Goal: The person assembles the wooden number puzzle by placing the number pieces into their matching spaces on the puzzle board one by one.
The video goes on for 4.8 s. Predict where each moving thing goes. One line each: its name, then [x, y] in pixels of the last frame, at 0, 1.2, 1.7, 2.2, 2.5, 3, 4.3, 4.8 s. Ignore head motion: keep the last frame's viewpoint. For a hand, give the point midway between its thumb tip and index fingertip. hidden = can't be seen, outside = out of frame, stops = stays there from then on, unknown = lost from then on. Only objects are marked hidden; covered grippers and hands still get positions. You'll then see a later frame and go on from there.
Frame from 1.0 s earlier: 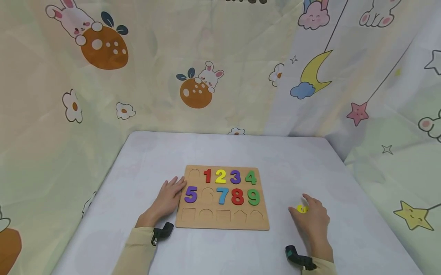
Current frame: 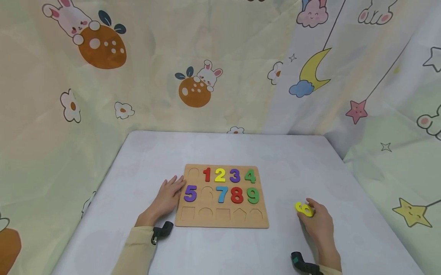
yellow number 6 piece: [304, 209] [285, 198] [281, 195] [278, 194] [278, 194] [268, 191] [236, 192] [226, 193]
right hand: [307, 208] [291, 198] [286, 196] [281, 193] [279, 193] [270, 190] [236, 193] [225, 193]

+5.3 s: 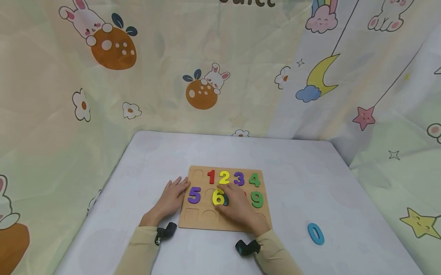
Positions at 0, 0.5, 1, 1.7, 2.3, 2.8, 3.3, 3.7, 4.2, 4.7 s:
right hand: [217, 197] [213, 198] [211, 198] [211, 198] [212, 198] [212, 197] [220, 193] [236, 191] [263, 193] [283, 198]

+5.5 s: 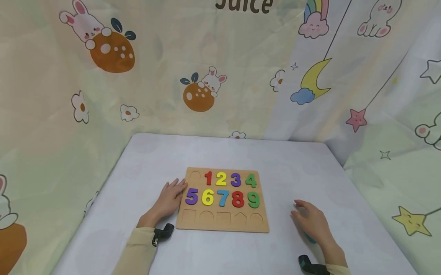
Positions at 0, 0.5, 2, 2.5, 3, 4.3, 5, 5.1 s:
blue number 0 piece: [311, 237] [311, 237] [310, 229] [302, 218] [290, 207] [248, 199] [228, 192] [224, 191]
right hand: [297, 208] [302, 219] [311, 229] [302, 217] [291, 206] [247, 198] [227, 192] [223, 191]

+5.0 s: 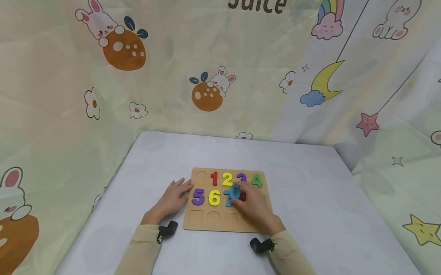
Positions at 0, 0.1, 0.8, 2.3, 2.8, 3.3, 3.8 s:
blue number 0 piece: [235, 192] [230, 191] [219, 184] [202, 180] stops
right hand: [233, 193] [230, 192] [218, 185] [200, 180] [200, 179] [213, 180] unknown

